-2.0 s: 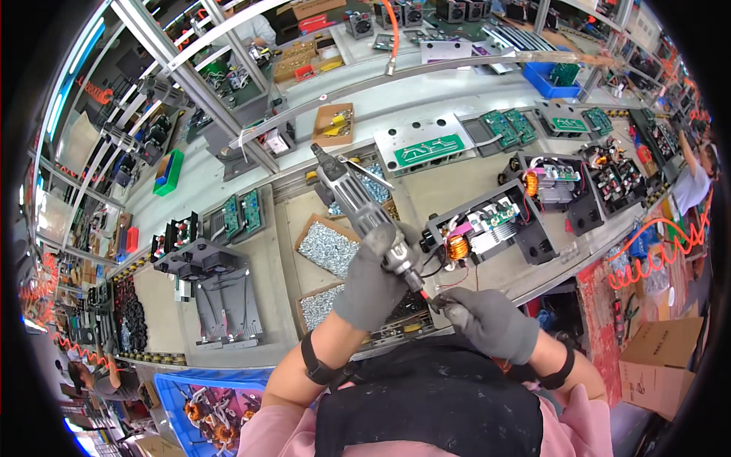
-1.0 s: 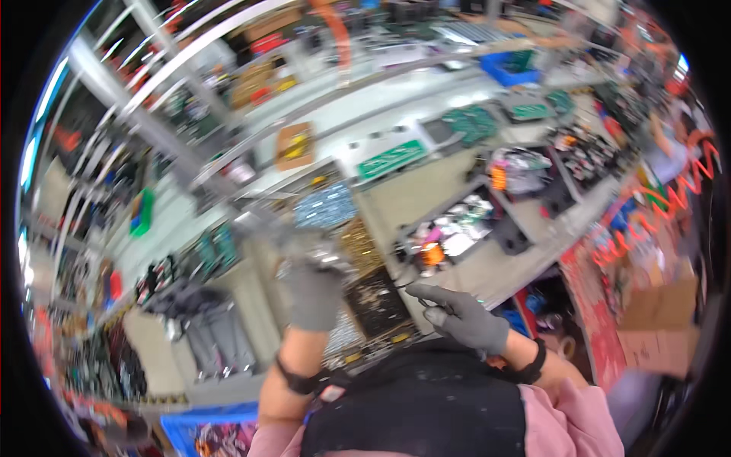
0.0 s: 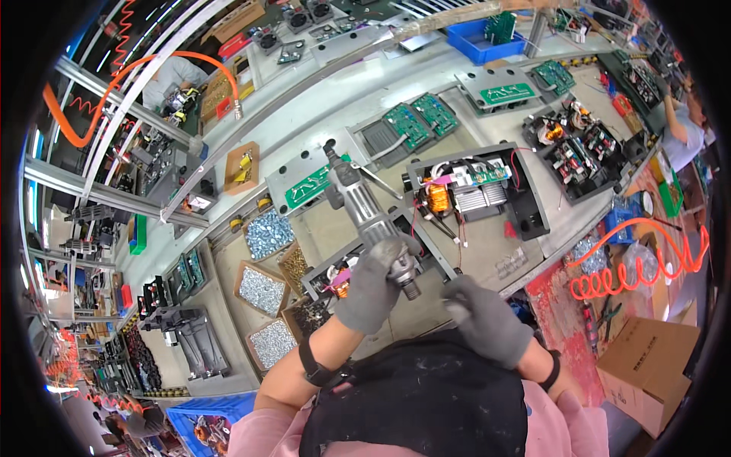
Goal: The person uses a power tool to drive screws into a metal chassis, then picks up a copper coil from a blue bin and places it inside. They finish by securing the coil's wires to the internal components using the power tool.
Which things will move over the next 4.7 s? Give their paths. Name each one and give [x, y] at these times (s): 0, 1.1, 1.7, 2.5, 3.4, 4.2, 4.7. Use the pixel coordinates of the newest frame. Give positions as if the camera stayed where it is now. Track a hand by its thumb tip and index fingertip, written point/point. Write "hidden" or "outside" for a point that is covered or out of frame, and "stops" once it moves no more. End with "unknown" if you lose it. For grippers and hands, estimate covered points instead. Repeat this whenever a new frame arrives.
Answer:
grey pneumatic screwdriver: [368, 215] [349, 223] [408, 204] [428, 211] [417, 218] [456, 230] [438, 229]
long socket bit: hidden [389, 347] [402, 344] [408, 351] [405, 350] [415, 361] [411, 349]
left hand: [397, 245]/[409, 248] [366, 242]/[383, 256] [416, 288]/[428, 298] [403, 285]/[444, 311] [413, 308]/[419, 325] [429, 312]/[426, 333] [430, 286]/[444, 293]
right hand: [456, 304]/[454, 289] [393, 293]/[392, 271] [406, 173]/[388, 182] [430, 183]/[406, 202] [417, 184]/[391, 180] [490, 206]/[427, 176] [458, 193]/[417, 180]

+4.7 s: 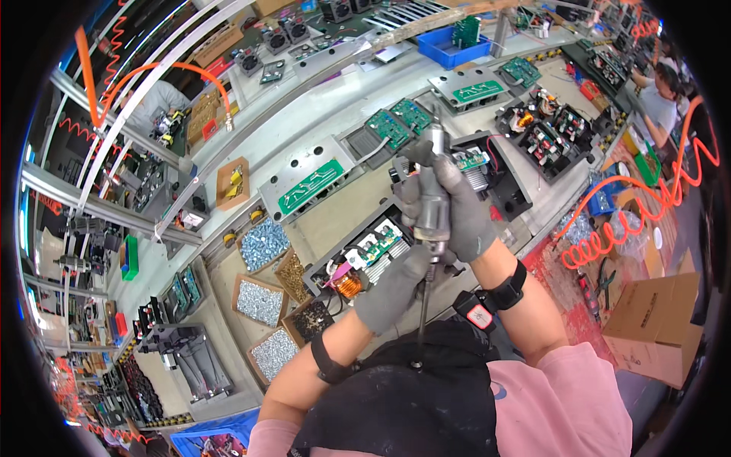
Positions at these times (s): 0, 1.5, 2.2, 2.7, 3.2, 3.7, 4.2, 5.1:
grey pneumatic screwdriver: [433, 194] [402, 244] [420, 288] [433, 296] [448, 322] [406, 254] [455, 209] [437, 189]
long socket bit: [424, 314] hidden hidden hidden hidden hidden [383, 289] [374, 255]
orange coiled air hose: [619, 226] [642, 245] [648, 223] [643, 222] [634, 216] [636, 212] [598, 233] [582, 222]
black metal chassis with copper coil and heatsink: [368, 254] [368, 254] [368, 254] [368, 254] [368, 254] [368, 254] [368, 254] [386, 260]
left hand: [432, 248]/[445, 260] [399, 290]/[389, 275] [392, 324]/[387, 299] [395, 331]/[392, 309] [393, 344]/[398, 329] [396, 311]/[393, 291] [379, 313]/[366, 290] [340, 297]/[314, 278]
right hand: [446, 155]/[408, 155] [559, 207]/[552, 207] [508, 219]/[485, 208] [488, 267]/[499, 235] [501, 305]/[512, 275] [507, 205]/[506, 178] [462, 185]/[448, 181] [434, 170]/[423, 174]

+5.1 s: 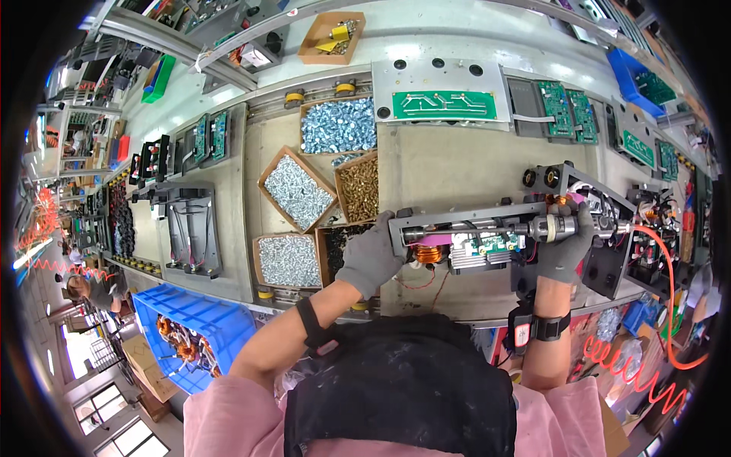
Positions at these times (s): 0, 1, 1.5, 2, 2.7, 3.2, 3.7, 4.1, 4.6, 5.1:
grey pneumatic screwdriver: [573, 226] [593, 234] [626, 307] [624, 305] [625, 297] [629, 306] [626, 308] [671, 310] [654, 253] [641, 233]
long socket bit: [468, 233] [485, 232] [519, 353] [507, 356] [530, 360] [557, 348] [584, 334] [605, 321] [587, 206] [573, 204]
orange coiled air hose: [634, 371] [654, 384] [662, 402] [659, 397] [660, 399] [660, 401] [659, 402] [668, 397] [647, 378] [647, 366]
black metal chassis with copper coil and heatsink: [474, 242] [467, 240] [457, 253] stops
left hand: [404, 252]/[385, 213] [399, 257]/[383, 215] [639, 320]/[646, 287] [639, 320]/[645, 295] [625, 304]/[642, 277] [635, 312]/[639, 291] [628, 317]/[644, 288] [631, 227]/[622, 199] [543, 199]/[532, 151] [541, 202]/[524, 160]
right hand: [585, 208]/[572, 200] [603, 217]/[589, 205] [599, 289]/[610, 266] [588, 289]/[604, 259] [601, 287]/[611, 261] [606, 292]/[613, 272] [606, 292]/[615, 269] [675, 303]/[680, 275] [667, 248]/[666, 236] [650, 225]/[645, 221]

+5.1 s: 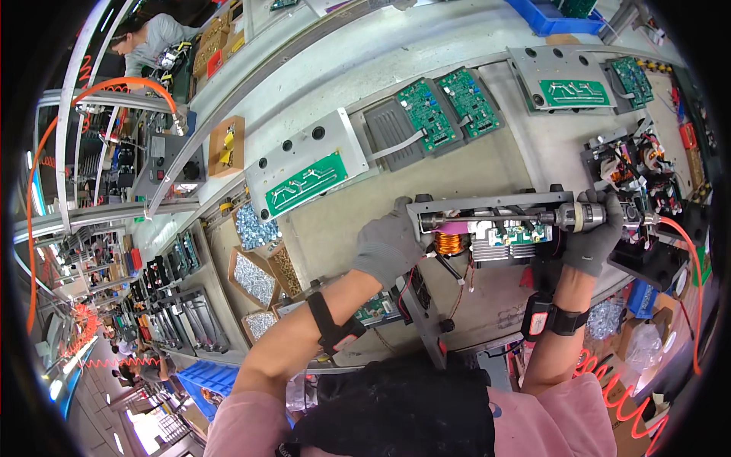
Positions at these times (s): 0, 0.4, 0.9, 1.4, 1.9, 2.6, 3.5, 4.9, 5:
grey pneumatic screwdriver: [600, 215] [630, 236] [425, 328] [430, 285] [404, 320] hidden [307, 48] [307, 72] [307, 72]
long socket bit: [485, 217] [514, 209] [369, 290] [386, 281] [367, 286] [240, 60] hidden [357, 63] [357, 63]
orange coiled air hose: [623, 400] [643, 401] [570, 435] [576, 425] outside hidden outside [616, 393] [616, 393]
black metal chassis with copper coil and heatsink: [377, 306] [377, 306] [369, 301] [372, 300] [363, 305] [357, 309] stops
left hand: [427, 240]/[399, 200] [364, 249]/[345, 214] [318, 317]/[294, 284] [325, 315]/[298, 292] [317, 322]/[295, 294] [307, 332]/[298, 308] [308, 324]/[302, 310] [338, 338]/[325, 334] [336, 338]/[322, 333]
right hand: [612, 198]/[602, 196] [652, 219]/[643, 201] [478, 290]/[467, 267] [464, 250]/[452, 244] [452, 274]/[448, 242] unknown

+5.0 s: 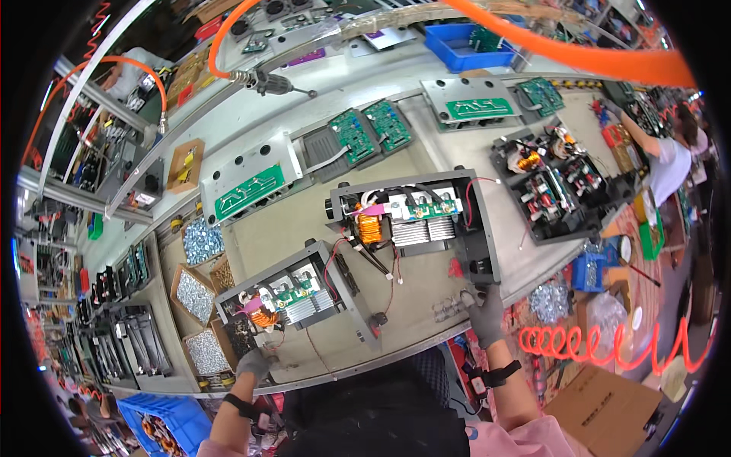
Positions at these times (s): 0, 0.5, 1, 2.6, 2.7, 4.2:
black metal chassis with copper coil and heatsink: [292, 297] [292, 297] [292, 297] [330, 280] [329, 280] [483, 230]
black metal chassis with copper coil and heatsink: [417, 219] [417, 219] [427, 209] [548, 180] stops
large beige pallet board: [320, 226] [320, 226] [320, 226] [320, 226] [320, 226] [472, 202]
left hand: [278, 359]/[264, 356] [280, 365]/[265, 359] [278, 357]/[258, 349] [285, 349]/[272, 341] [286, 350]/[273, 341] [429, 303]/[405, 298]
right hand: [464, 295]/[480, 283] [481, 284]/[488, 268] [487, 260]/[498, 245] [368, 353]/[371, 304] [372, 351]/[376, 305] [409, 404]/[407, 399]

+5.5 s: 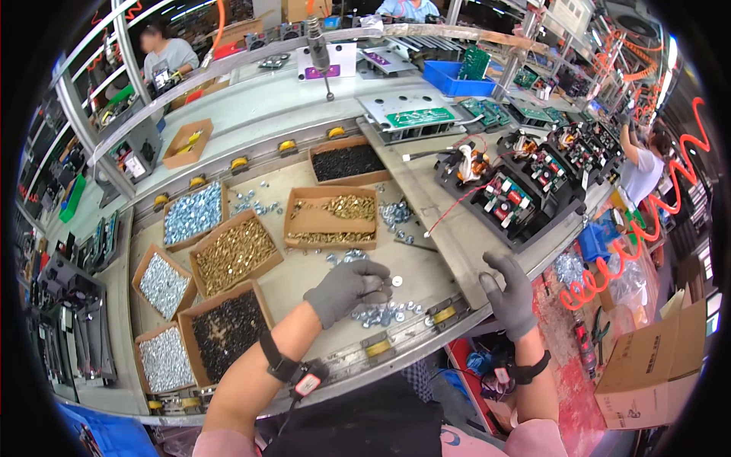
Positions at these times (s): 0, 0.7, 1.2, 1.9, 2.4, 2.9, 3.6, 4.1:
black metal chassis with copper coil and heatsink: [503, 197] [508, 192] [507, 192] [506, 187] [510, 171] stops
large beige pallet board: [474, 189] [479, 174] [479, 174] [479, 174] [479, 174] [483, 168] [497, 166] [497, 166]
left hand: [379, 282]/[387, 277] [455, 179]/[459, 151] [440, 181]/[454, 159] [441, 180]/[456, 161] [438, 182]/[447, 156] [300, 231]/[309, 212] [316, 214]/[323, 207] [322, 225]/[325, 219]
right hand: [480, 284]/[486, 259] [442, 304]/[448, 262] [445, 307]/[444, 270] [447, 307]/[445, 270] [447, 298]/[446, 264] [482, 271]/[480, 238] [422, 259]/[415, 228] [555, 119]/[557, 115]

